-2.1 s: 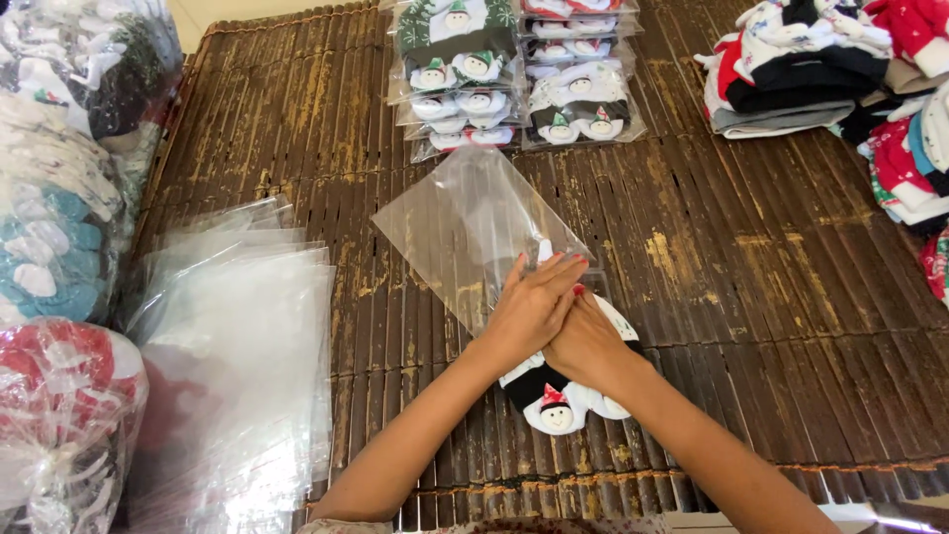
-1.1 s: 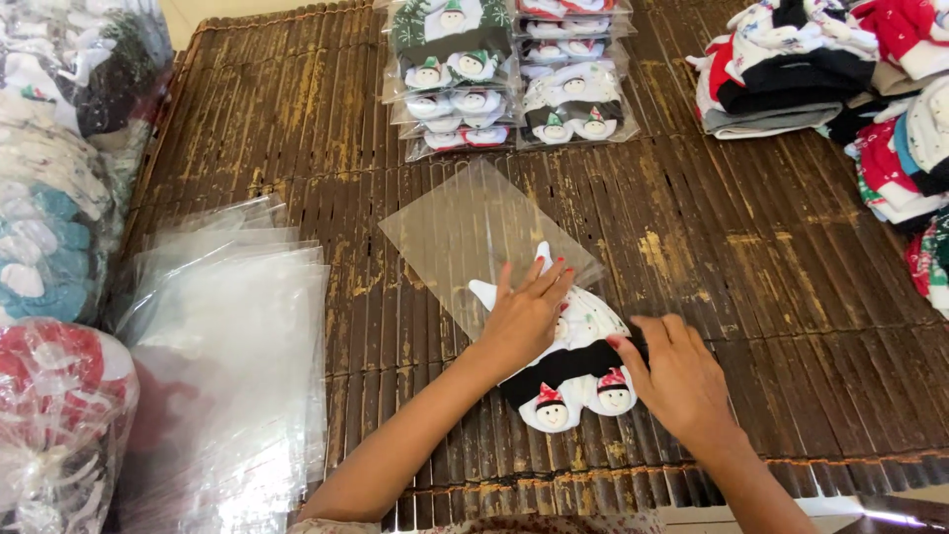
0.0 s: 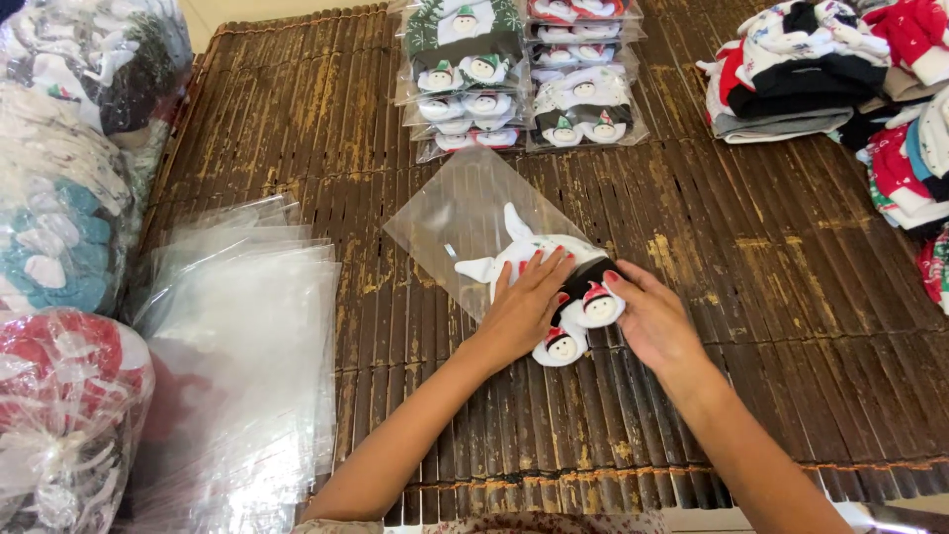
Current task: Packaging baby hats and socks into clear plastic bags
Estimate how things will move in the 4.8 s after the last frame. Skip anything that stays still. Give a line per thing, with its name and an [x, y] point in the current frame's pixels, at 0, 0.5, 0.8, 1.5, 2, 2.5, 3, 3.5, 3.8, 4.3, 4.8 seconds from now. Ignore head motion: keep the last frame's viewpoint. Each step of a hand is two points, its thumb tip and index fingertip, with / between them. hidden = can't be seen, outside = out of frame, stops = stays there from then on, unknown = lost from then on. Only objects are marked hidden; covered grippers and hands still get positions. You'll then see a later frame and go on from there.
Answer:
clear plastic bag: [486, 237] [484, 234] [482, 233] [504, 273] [520, 278] [530, 286] [543, 309] [540, 305] [540, 306] [534, 307] [532, 304]
white hat and socks set with red-capped snowmen: [544, 282] [545, 283] [544, 283] [526, 286] [519, 273] [529, 279] [528, 282] [526, 281] [527, 281] [524, 276] [519, 275]
left hand: [562, 294]/[572, 255] [557, 300]/[561, 260] [555, 291]/[562, 255] [592, 317]/[594, 275] [609, 351]/[616, 305] [614, 356]/[624, 317] [627, 379]/[637, 339] [512, 335]/[522, 325] [476, 342]/[475, 364] [470, 319]/[467, 319] [467, 340]/[466, 340]
right hand: [608, 275]/[618, 262] [565, 303]/[581, 286] [561, 299]/[569, 288] [580, 294]/[582, 285] [576, 308]/[583, 288] [553, 331]/[556, 296] [520, 351]/[508, 309] [583, 391]/[567, 338] [686, 379]/[674, 390] [615, 300]/[612, 304] [612, 304]/[611, 317]

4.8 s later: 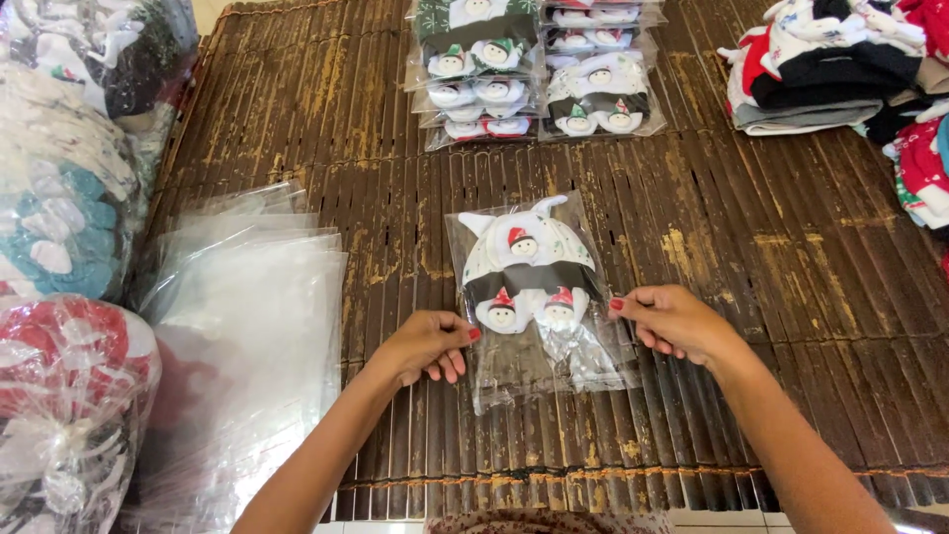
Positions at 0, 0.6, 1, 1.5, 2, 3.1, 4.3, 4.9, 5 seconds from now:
clear plastic bag: [540, 300] [527, 254] [522, 262] [530, 263] [527, 263] [599, 56] [599, 66] [582, 73] [582, 73]
white hat and socks set with red-capped snowmen: [526, 270] [524, 252] [520, 262] [530, 265] [527, 261] [599, 56] [598, 65] [581, 72] [581, 72]
left hand: [473, 334]/[472, 334] [453, 298]/[453, 295] [450, 320]/[450, 324] [464, 333]/[460, 326] [476, 301]/[457, 276] [578, 109]/[578, 99] [569, 138]/[559, 144] [540, 236]/[533, 216] [530, 302]/[538, 275]
right hand: [621, 301]/[619, 314] [622, 283]/[615, 285] [609, 307]/[604, 308] [602, 301]/[608, 304] [592, 296]/[595, 260] [664, 109]/[664, 78] [611, 139]/[586, 97] [660, 119]/[639, 86] [690, 121]/[657, 85]

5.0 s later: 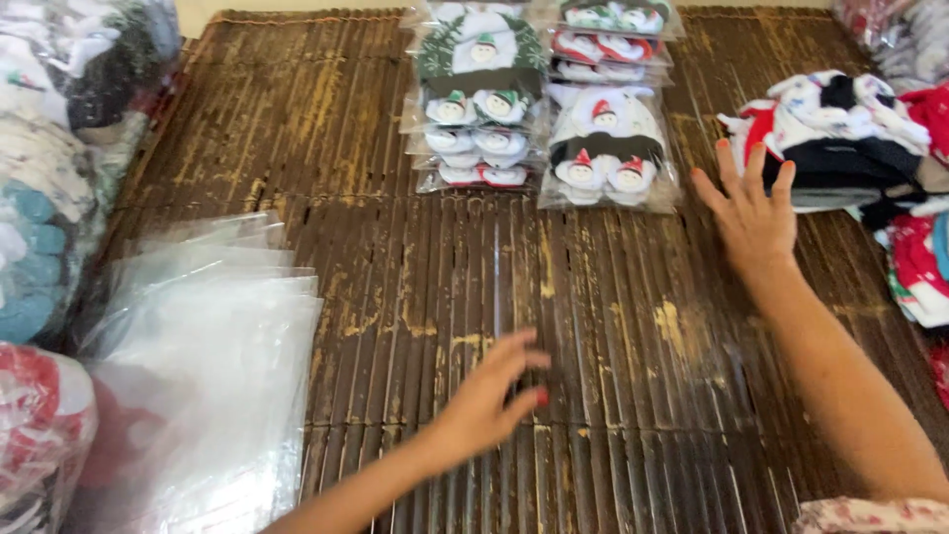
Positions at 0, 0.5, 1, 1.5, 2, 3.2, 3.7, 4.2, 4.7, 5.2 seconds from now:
stack of red and grey baby hats: [824, 162] [834, 181] [839, 297] [873, 466] [892, 469] stops
white eared hat with green-capped snowman: [851, 131] [856, 160] [865, 269] [915, 438] [899, 455] outside [557, 426] [557, 428] [556, 416] [557, 412]
white baby sock with green-capped snowman: [833, 101] [867, 131] [854, 237] [895, 391] [877, 402] hidden [523, 420] [521, 413] stops
white baby sock with green-capped snowman: [891, 110] [907, 176] [923, 244] outside outside hidden [598, 439] [589, 425] [663, 411] [686, 430]
left hand: [538, 396]/[551, 365] [512, 468]/[512, 439] [509, 466]/[513, 433] [514, 487]/[516, 454] [515, 487]/[518, 454] [498, 475]/[514, 444] [521, 374]/[523, 368] [533, 382]/[513, 322] [503, 353]/[491, 316] [504, 365]/[513, 324]
right hand: [731, 207]/[701, 166] [752, 205]/[760, 182] [714, 314]/[721, 308] [731, 459]/[718, 435] [799, 525]/[844, 408] outside [525, 484]/[505, 435] [579, 383]/[592, 359] [667, 361]/[662, 334] [587, 346]/[592, 319]

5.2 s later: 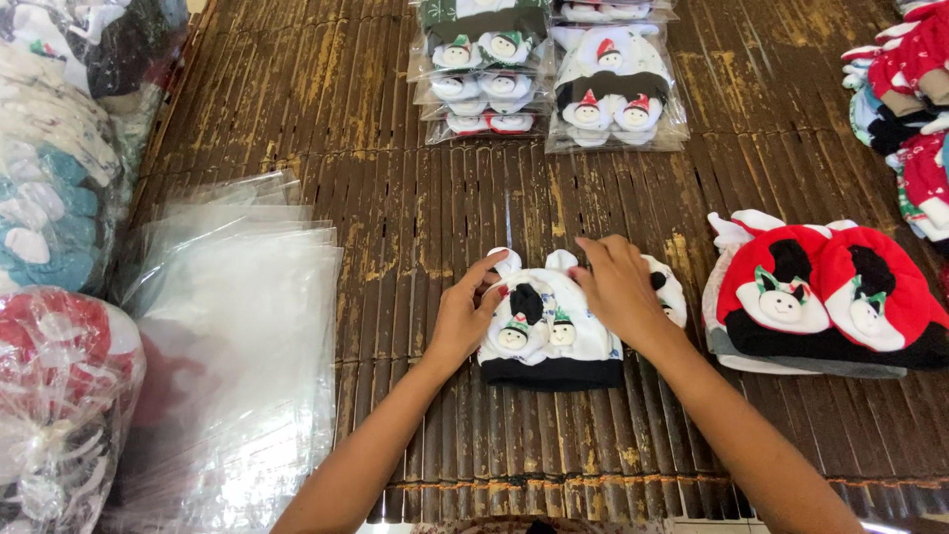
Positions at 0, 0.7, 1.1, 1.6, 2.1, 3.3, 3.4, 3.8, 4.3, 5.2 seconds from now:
white eared hat with green-capped snowman: [552, 326] [555, 314] [546, 315] [554, 317] [554, 317] [552, 301] [554, 301] [551, 304] stops
white baby sock with green-capped snowman: [519, 316] [519, 316] [519, 316] [519, 313] [587, 259] [538, 363] [527, 371] [531, 369] [528, 367] [517, 383]
left hand: [500, 292]/[504, 253] [491, 290]/[511, 261] [489, 289]/[509, 264] [489, 279]/[489, 246] [555, 351]/[551, 339] [534, 336]/[529, 342] [517, 350]/[522, 344] [528, 314]/[526, 307] [525, 344]/[528, 336] [518, 346]/[545, 323]
right hand: [575, 270]/[577, 245] [578, 249]/[574, 221] [533, 329]/[539, 287] [523, 356]/[516, 303] [624, 267]/[613, 258] [553, 363]/[544, 346] [544, 390]/[526, 361] [583, 367]/[564, 351] [562, 358]/[555, 339] [535, 410]/[524, 391]

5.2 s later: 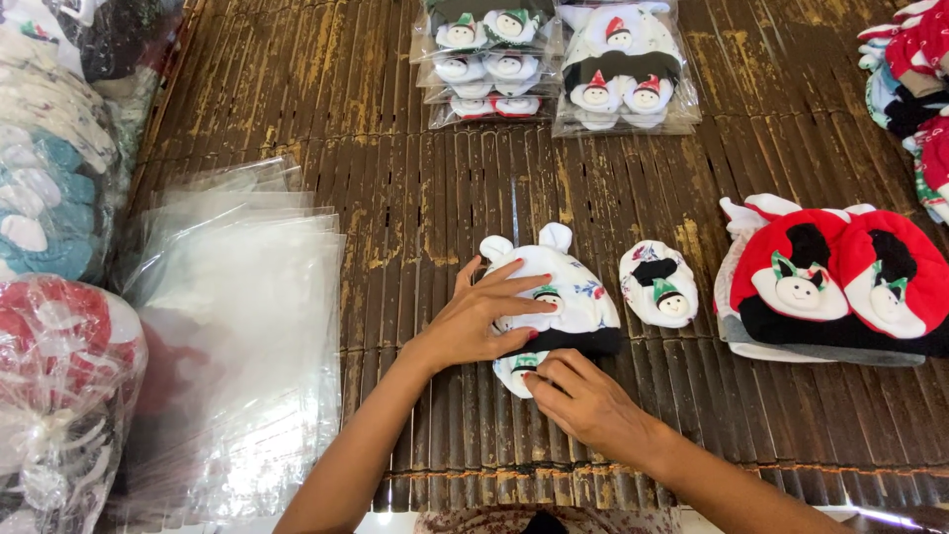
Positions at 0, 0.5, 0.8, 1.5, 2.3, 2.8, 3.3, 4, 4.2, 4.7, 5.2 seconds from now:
white baby sock with green-capped snowman: [520, 374] [524, 373] [522, 371] [526, 371] [531, 392] stops
white baby sock with green-capped snowman: [658, 283] [658, 283] [658, 283] [658, 283] [658, 283] [658, 283] [660, 288] [645, 311] [559, 374] [583, 357] [576, 385]
left hand: [522, 337]/[549, 313] [518, 345]/[551, 316] [520, 341]/[551, 315] [509, 357]/[534, 273] [518, 342]/[522, 336] [509, 337]/[521, 332] [520, 333]/[527, 331] [557, 335]/[560, 326] [549, 321]/[554, 322] [565, 343]/[568, 334] [553, 355]/[556, 348]
right hand: [539, 400]/[528, 381] [542, 368]/[548, 364] [535, 367]/[538, 354] [545, 351]/[542, 346] [599, 351]/[596, 349] [606, 375]/[607, 366] [663, 337]/[649, 297] [639, 325]/[647, 315] [573, 396]/[546, 371] [601, 374]/[587, 353] [585, 412]/[593, 365]

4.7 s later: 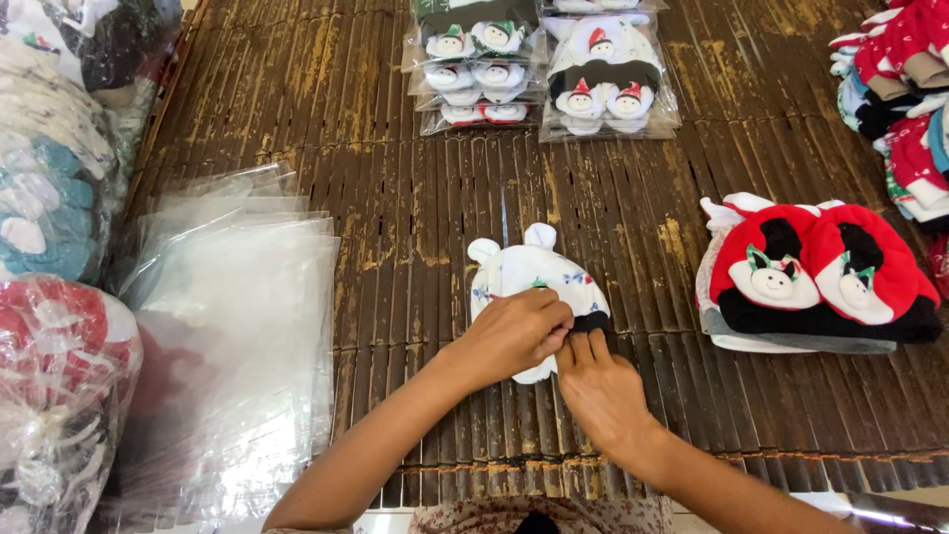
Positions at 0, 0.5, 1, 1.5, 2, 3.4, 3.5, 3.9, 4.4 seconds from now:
white baby sock with green-capped snowman: [572, 344] [566, 369] [571, 367] [568, 347] [575, 352] stops
left hand: [555, 333]/[558, 324] [544, 344]/[547, 338] [515, 388]/[527, 374] [504, 375]/[508, 364] [508, 362]/[506, 358] [544, 343]/[557, 326] [545, 343]/[556, 328] [549, 346]/[554, 331] [507, 321]/[512, 318]
right hand: [591, 365]/[577, 345] [576, 400]/[583, 355] [569, 397]/[567, 363] [552, 366]/[547, 332] [587, 350]/[583, 337] [575, 365]/[589, 351] [573, 367]/[587, 350] [581, 353]/[586, 345] [587, 333]/[573, 329]

